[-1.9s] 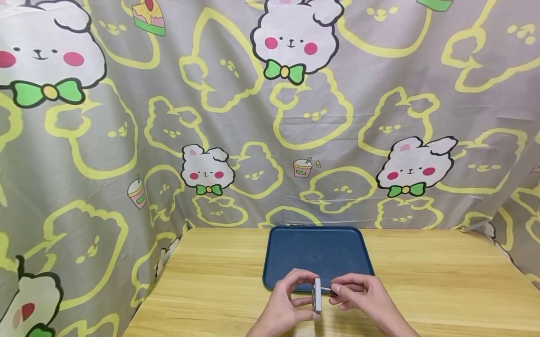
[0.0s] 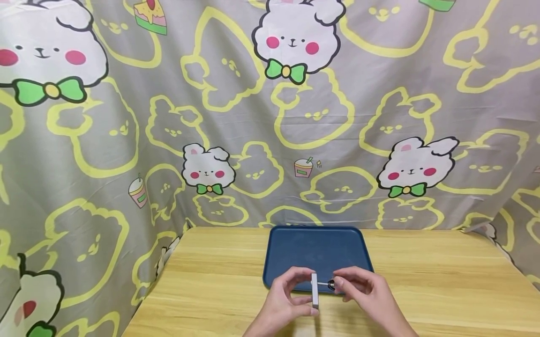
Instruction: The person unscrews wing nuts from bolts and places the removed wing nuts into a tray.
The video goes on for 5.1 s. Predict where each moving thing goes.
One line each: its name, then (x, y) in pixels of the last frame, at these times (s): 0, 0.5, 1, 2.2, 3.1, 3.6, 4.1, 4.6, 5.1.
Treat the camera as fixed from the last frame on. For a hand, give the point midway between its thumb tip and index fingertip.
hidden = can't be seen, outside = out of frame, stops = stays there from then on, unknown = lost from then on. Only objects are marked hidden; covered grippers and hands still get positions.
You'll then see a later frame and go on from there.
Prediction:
right hand: (337, 278) (335, 285) (334, 288) (333, 280) (333, 289) (332, 296) (331, 295) (335, 280) (332, 289)

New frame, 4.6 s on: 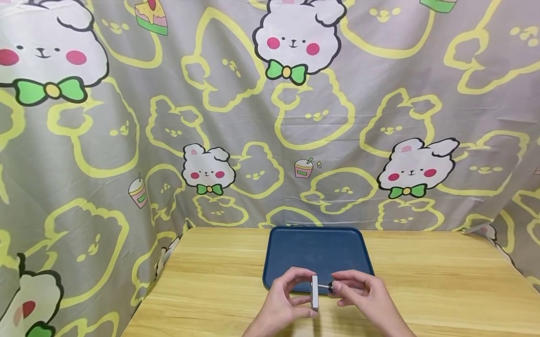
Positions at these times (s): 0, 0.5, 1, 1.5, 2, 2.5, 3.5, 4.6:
right hand: (335, 281) (332, 290) (330, 295) (330, 295) (335, 281) (333, 289) (332, 294) (334, 289)

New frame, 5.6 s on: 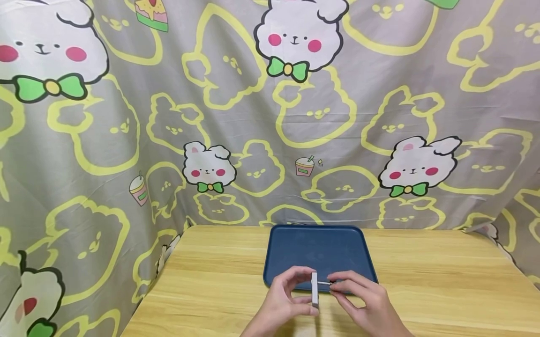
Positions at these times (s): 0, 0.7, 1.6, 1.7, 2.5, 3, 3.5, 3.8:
right hand: (331, 295) (335, 284) (332, 295) (334, 297) (337, 279) (334, 288) (333, 291) (333, 294)

